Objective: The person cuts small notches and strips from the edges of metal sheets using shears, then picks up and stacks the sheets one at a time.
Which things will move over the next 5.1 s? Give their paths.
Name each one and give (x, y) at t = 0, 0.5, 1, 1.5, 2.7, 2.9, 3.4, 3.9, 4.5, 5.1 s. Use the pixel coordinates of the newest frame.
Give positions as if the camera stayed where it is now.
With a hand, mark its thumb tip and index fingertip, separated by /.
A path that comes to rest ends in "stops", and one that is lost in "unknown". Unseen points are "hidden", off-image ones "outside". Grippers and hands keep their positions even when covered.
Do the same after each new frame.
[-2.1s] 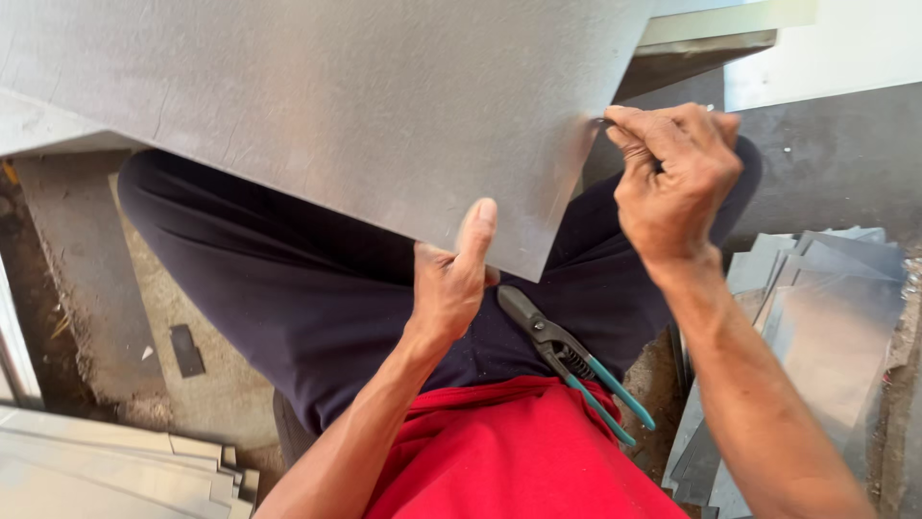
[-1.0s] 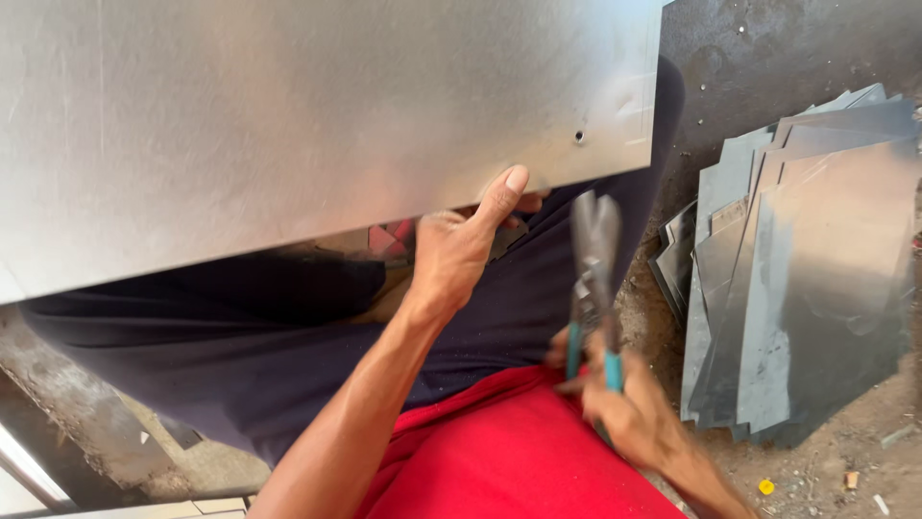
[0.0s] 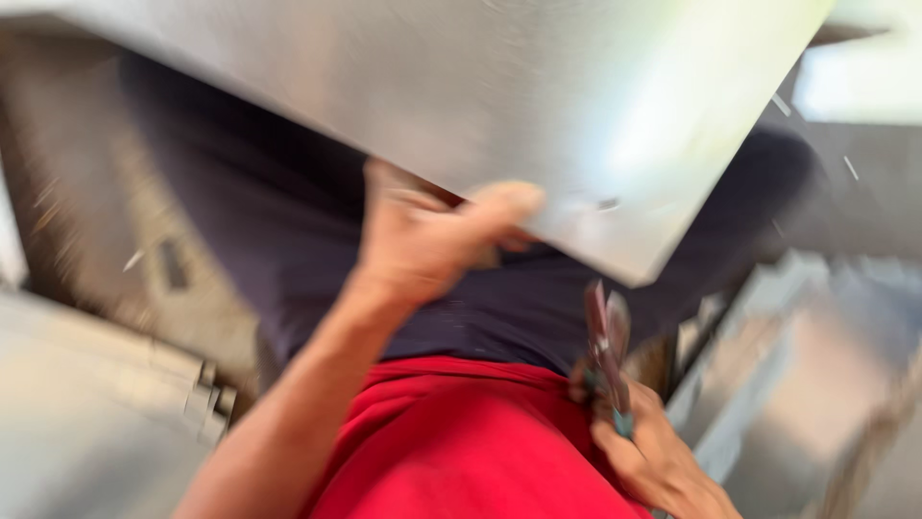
teal-handled metal shears: (606, 360) (475, 266) (460, 256) (471, 240) (485, 195) (445, 162) (495, 147) (638, 300) (633, 276) (576, 261)
large metal sheet with ring mark: (490, 94) (338, 95) (335, 92) (402, 83) (222, 49) (197, 51) (301, 45) (506, 52) (570, 96) (453, 112)
left hand: (516, 193)/(503, 196) (333, 234)/(345, 224) (332, 236)/(348, 237) (399, 249)/(398, 254) (236, 209)/(244, 178) (217, 210)/(228, 170) (224, 131)/(262, 155) (668, 189)/(661, 186) (702, 207)/(691, 198) (580, 207)/(569, 207)
right hand: (599, 432)/(579, 387) (511, 343)/(478, 299) (487, 322)/(476, 313) (509, 307)/(506, 298) (523, 262)/(490, 235) (498, 216)/(465, 197) (550, 183)/(546, 184) (591, 375)/(571, 311) (600, 343)/(589, 296) (526, 330)/(517, 324)

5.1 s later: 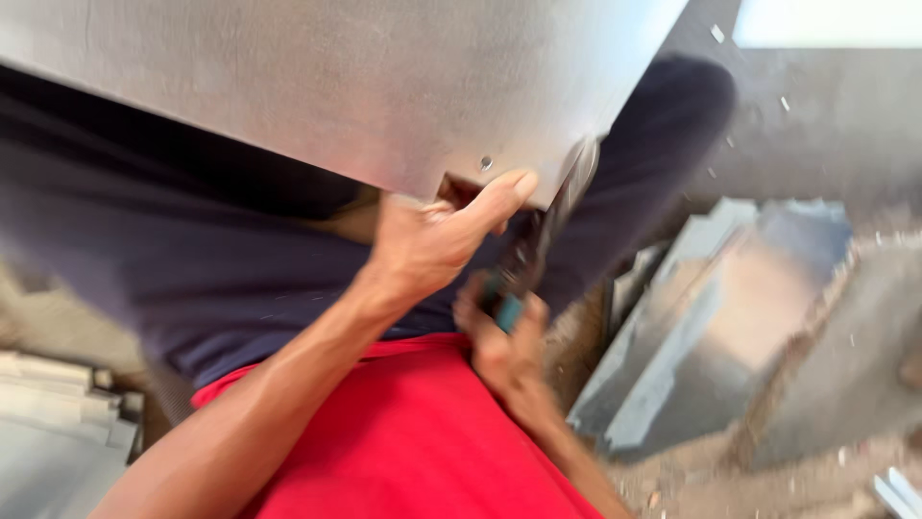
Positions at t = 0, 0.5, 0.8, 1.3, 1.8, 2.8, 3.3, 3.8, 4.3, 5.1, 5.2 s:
teal-handled metal shears: (536, 242) (492, 224) (487, 222) (493, 301) (457, 305) stops
large metal sheet with ring mark: (375, 72) outside outside hidden hidden outside hidden hidden hidden hidden hidden
large metal sheet with dark smudges: (833, 22) (833, 22) (833, 22) (833, 22) (833, 22) (833, 22) (833, 22) (833, 22) outside outside outside
left hand: (523, 180)/(513, 181) (307, 197)/(312, 168) (294, 184)/(296, 164) (241, 159)/(221, 113) (559, 333)/(582, 316) (425, 75)/(434, 92) outside outside/(312, 60) outside outside outside
right hand: (481, 317)/(471, 310) (499, 298)/(483, 277) (495, 294)/(491, 282) (499, 345)/(528, 309) (421, 270)/(412, 234) (728, 224)/(699, 228) outside outside (793, 97)/(773, 95) outside outside

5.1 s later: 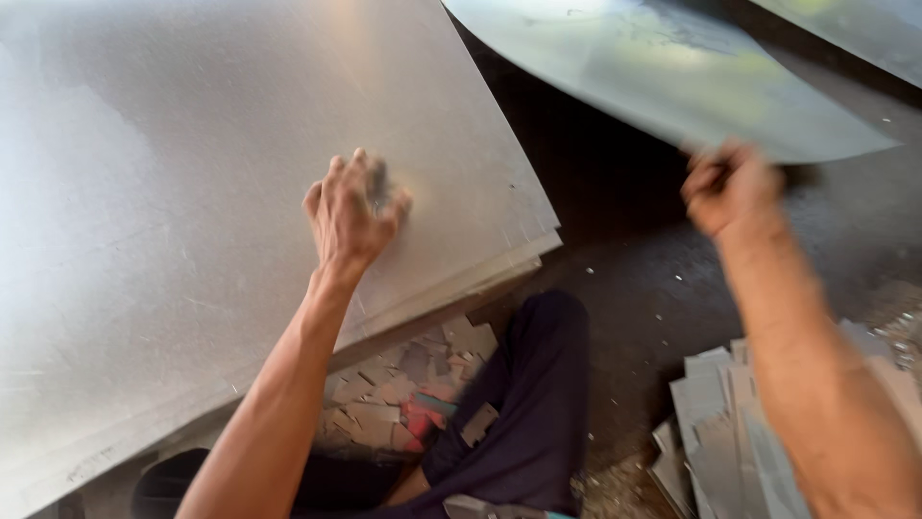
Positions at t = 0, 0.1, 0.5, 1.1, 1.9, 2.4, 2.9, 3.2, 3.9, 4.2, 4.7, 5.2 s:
large metal sheet with dark smudges: (670, 75) (655, 42) (765, 26) (796, 155) (201, 254) (316, 282) (358, 286) (394, 290) (394, 290) (394, 290) (394, 290) (386, 302)
small dark metal marking template: (480, 424) (480, 424) (480, 424) (480, 424) (480, 424) (480, 424) (605, 338) (591, 311) (613, 332) (609, 337) (652, 321) (690, 307)
left hand: (401, 195)/(383, 181) (443, 152)/(411, 123) outside outside (81, 447)/(78, 453) (205, 461)/(221, 481) (460, 343)/(506, 273) (472, 337)/(511, 275) (469, 342)/(520, 288) (478, 347)/(523, 287) (499, 337)/(527, 283) (492, 334)/(530, 287)
right hand: (725, 154)/(714, 147) (782, 114)/(768, 104) (732, 250)/(716, 249) (712, 292)/(700, 297) (620, 303)/(622, 309) (607, 347)/(605, 358) (604, 351)/(610, 334) (582, 308)/(586, 293) (599, 325)/(606, 307) (589, 328)/(600, 319) (520, 366)/(535, 352) (643, 323)/(650, 317)

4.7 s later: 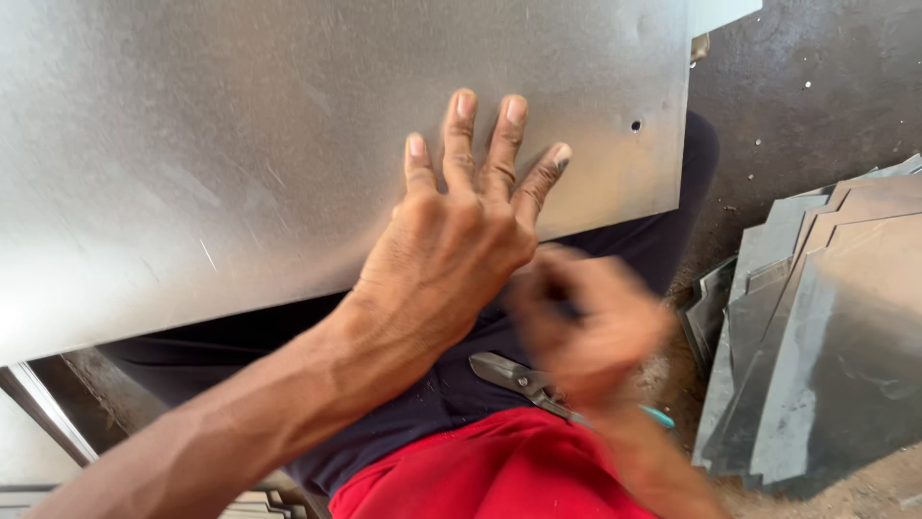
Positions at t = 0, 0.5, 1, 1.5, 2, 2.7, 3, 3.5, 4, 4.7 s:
teal-handled metal shears: (545, 389) (545, 389) (537, 359) (516, 352) (428, 322) (529, 301) (541, 298) (535, 288) (509, 274) (585, 245)
large metal sheet with dark smudges: (331, 137) (303, 142) (274, 154) (201, 265) (211, 305) (240, 258) (303, 218) (303, 226) (294, 227) (252, 201)
small dark metal marking template: (684, 214) (732, 198) (630, 242) stops
left hand: (488, 219)/(551, 142) (477, 213)/(553, 147) (442, 178)/(458, 175) (286, 378)/(260, 356) (337, 383)/(343, 375) (377, 285)/(397, 265) (447, 236)/(478, 220) (437, 248)/(460, 230) (434, 264)/(451, 251) (455, 289)/(456, 281)
right hand: (516, 271)/(541, 254) (687, 221)/(698, 212) (616, 393)/(613, 363) (584, 388)/(557, 359) (514, 360)/(496, 324) (566, 407)/(532, 364) (537, 409)/(501, 344) (522, 379)/(505, 362) (492, 363)/(479, 347) (629, 321)/(619, 315)

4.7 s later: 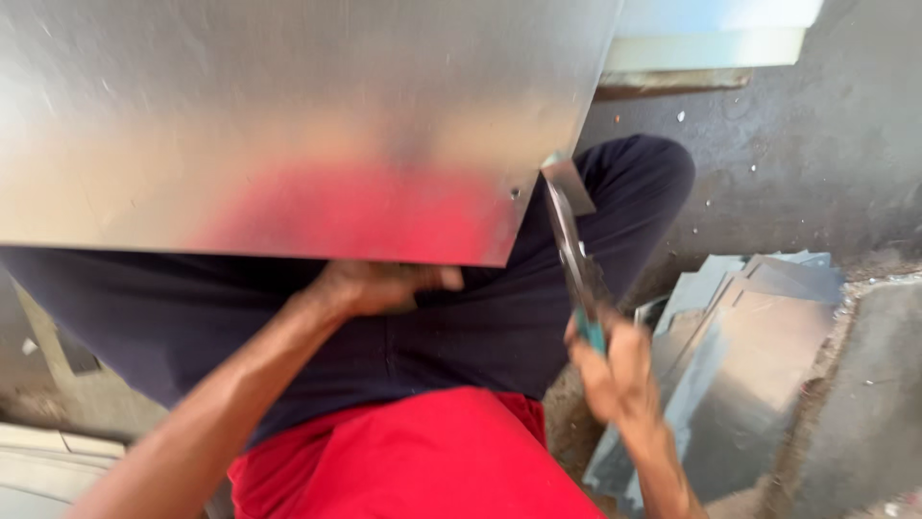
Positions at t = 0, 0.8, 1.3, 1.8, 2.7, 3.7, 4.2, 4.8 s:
teal-handled metal shears: (576, 267) (544, 242) (527, 283) (518, 281) (487, 260) (547, 349) (553, 343) (551, 316)
large metal sheet with dark smudges: (303, 123) (373, 55) (358, 79) (306, 160) (307, 183) (286, 178) (283, 164) (229, 145)
left hand: (463, 271)/(462, 265) (560, 172)/(553, 160) (562, 181)/(550, 179) (375, 279)/(355, 245) (363, 284)/(345, 250) (480, 274)/(445, 232) (461, 212)/(459, 193) (386, 211)/(407, 203)
right hand: (588, 342)/(579, 335) (487, 322)/(477, 311) (496, 360)/(475, 323) (572, 341)/(537, 308) (535, 300)/(545, 292) (568, 420)/(567, 425) (562, 409)/(573, 419) (533, 404)/(515, 380)

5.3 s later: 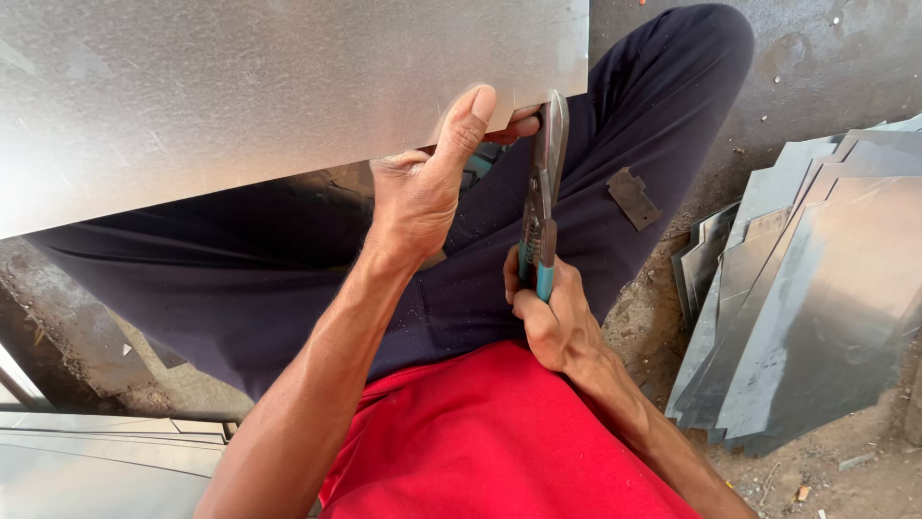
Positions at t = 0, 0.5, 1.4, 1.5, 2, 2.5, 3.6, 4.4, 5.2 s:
teal-handled metal shears: (542, 202) (538, 218) (534, 198) (539, 198) (608, 193) (540, 211) (592, 215) (639, 237) (503, 184)
large metal sheet with dark smudges: (281, 87) (265, 106) (293, 89) (289, 88) (293, 95) (287, 86) (249, 80) (263, 51) (247, 124)
left hand: (489, 109)/(505, 93) (439, 135)/(460, 123) (509, 110)/(515, 88) (510, 116)/(511, 96) (494, 123)/(508, 109) (524, 110)/(521, 90) (605, 84)/(600, 86) (211, 145)/(243, 149) (314, 161)/(361, 151)
right hand: (527, 298)/(515, 283) (546, 321)/(528, 287) (486, 307)/(472, 285) (532, 276)/(526, 272) (640, 285)/(617, 263) (496, 330)/(477, 291) (588, 299)/(580, 297) (618, 308)/(603, 299) (558, 255)/(536, 233)

